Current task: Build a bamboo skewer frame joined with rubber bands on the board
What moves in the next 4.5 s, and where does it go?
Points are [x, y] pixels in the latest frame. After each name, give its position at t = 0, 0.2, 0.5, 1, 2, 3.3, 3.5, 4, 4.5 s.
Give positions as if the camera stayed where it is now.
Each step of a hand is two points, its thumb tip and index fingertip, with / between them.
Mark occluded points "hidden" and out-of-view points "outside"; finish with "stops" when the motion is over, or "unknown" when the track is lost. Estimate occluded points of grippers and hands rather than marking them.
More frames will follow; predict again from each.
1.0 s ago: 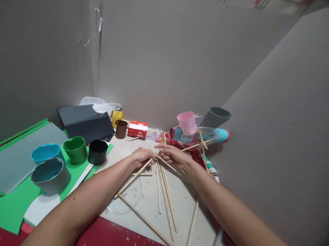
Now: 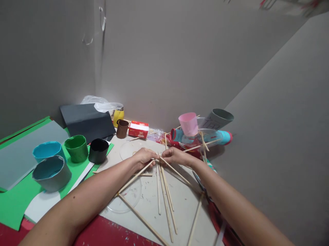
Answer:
right hand: [160, 161]/[164, 164] [159, 162]/[167, 166] [163, 156]/[162, 153] [157, 152]/[158, 156] [159, 157]/[161, 159] [164, 159]/[167, 163] [165, 161]/[167, 164] [163, 160]/[166, 164] [168, 158]/[170, 164]

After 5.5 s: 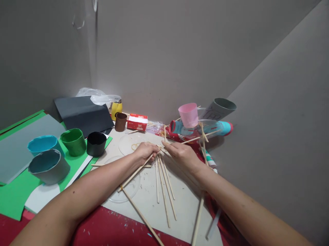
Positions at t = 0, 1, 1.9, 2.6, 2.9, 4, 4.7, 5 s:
right hand: [171, 150]/[162, 144] [161, 148]/[161, 151] [164, 154]/[165, 155] [163, 149]/[164, 150] [165, 150]/[164, 147] [159, 146]/[161, 148] [157, 146]/[159, 148] [157, 146]/[158, 149]

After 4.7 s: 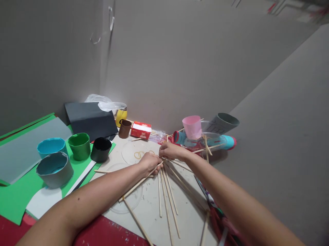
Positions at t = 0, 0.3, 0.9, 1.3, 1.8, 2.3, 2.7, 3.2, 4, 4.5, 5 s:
square bamboo skewer frame: [166, 206] [166, 207] [166, 208] [166, 208] [166, 206] [165, 207] [164, 207] [164, 208] [163, 209] [163, 203] [165, 186]
joining rubber band: [163, 160] [162, 161] [162, 159] [163, 160] [162, 158] [161, 157] [160, 157] [161, 157] [162, 155] [158, 153] [157, 146]
left hand: [162, 164]/[163, 164] [163, 164]/[162, 164] [162, 164]/[161, 163] [163, 160]/[161, 160] [161, 158]/[160, 158] [162, 160]/[160, 157] [162, 160]/[161, 155] [163, 159]/[161, 156] [161, 155]/[160, 156] [158, 151]/[158, 152] [159, 148]/[158, 147]
right hand: [161, 155]/[162, 157] [160, 156]/[161, 159] [160, 157]/[159, 161] [167, 159]/[161, 155] [164, 166]/[165, 169] [163, 163]/[159, 159] [164, 164]/[159, 158] [164, 164]/[157, 156] [165, 162]/[159, 154] [222, 195]/[211, 178] outside/[264, 237]

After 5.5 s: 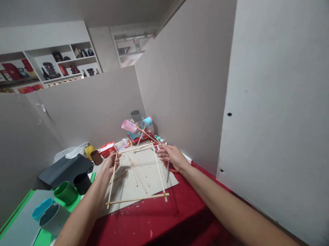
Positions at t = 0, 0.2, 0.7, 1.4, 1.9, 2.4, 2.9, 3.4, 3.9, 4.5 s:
square bamboo skewer frame: [137, 174] [137, 181] [138, 188] [141, 188] [141, 189] [140, 187] [142, 186] stops
joining rubber band: [117, 154] [115, 159] [113, 169] [117, 167] stops
single bamboo skewer: [119, 175] [119, 175] [119, 175] [119, 175] [119, 175] [119, 175] [119, 175] [113, 177] [107, 180] [111, 179]
left hand: [117, 153]/[117, 153] [116, 159]/[116, 159] [114, 169]/[114, 169] [116, 167]/[118, 168] [117, 169]/[117, 170] [116, 169]/[117, 169] [110, 176]/[109, 175] [112, 182]/[113, 182] [85, 202]/[86, 203] [109, 178]/[110, 178]
right hand: [161, 144]/[159, 147] [152, 146]/[152, 149] [143, 154]/[144, 154] [147, 154]/[147, 155] [147, 154]/[147, 155] [148, 151]/[148, 153] [149, 151]/[149, 152] [149, 153]/[148, 153] [148, 156]/[147, 156] [147, 151]/[147, 153]

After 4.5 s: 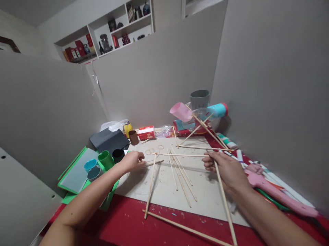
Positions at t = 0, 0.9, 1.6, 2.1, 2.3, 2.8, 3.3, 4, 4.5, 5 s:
bunch of spare rubber bands: [153, 150] [154, 149] [162, 145] [163, 145] [163, 140] [166, 130] [153, 132] hidden hidden hidden
black plastic cup: [119, 156] [119, 156] [119, 156] [119, 156] [119, 156] [119, 156] [119, 156] [122, 155] [95, 148] [93, 155]
left hand: [143, 162]/[144, 161] [149, 150]/[152, 151] [160, 145]/[161, 144] [159, 145]/[161, 145] [160, 141]/[161, 140] [166, 129]/[166, 128] [153, 137]/[152, 138] [118, 152]/[119, 154] [92, 146]/[92, 147] [137, 154]/[136, 153]
right hand: [205, 152]/[205, 154] [205, 150]/[206, 152] [210, 147]/[208, 150] [206, 149]/[207, 153] [205, 149]/[206, 153] [204, 150]/[204, 153] [205, 154]/[203, 154] [206, 155]/[206, 156] [207, 155]/[206, 156] [213, 151]/[212, 152]

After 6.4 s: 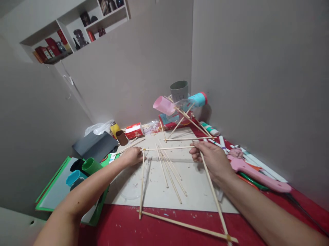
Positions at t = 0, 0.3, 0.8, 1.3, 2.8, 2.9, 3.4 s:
square bamboo skewer frame: [178, 187] [178, 186] [183, 184] [182, 184] [178, 188] [178, 187] [172, 182]
joining rubber band: [144, 150] [144, 150] [150, 147] [149, 148] [146, 157] [146, 157] [142, 160]
bunch of loose bamboo skewers: [170, 173] [170, 173] [171, 172] [167, 174] [137, 152] [135, 155] [147, 176]
left hand: [144, 158]/[139, 156] [142, 151]/[141, 149] [156, 150]/[165, 143] [162, 152]/[165, 149] [130, 174]/[125, 175] [131, 178]/[125, 178] [133, 201]/[129, 196]
right hand: [192, 143]/[191, 145] [192, 142]/[191, 145] [200, 137]/[199, 139] [197, 136]/[196, 141] [188, 146]/[187, 147] [188, 146]/[187, 147] [184, 150]/[186, 149]

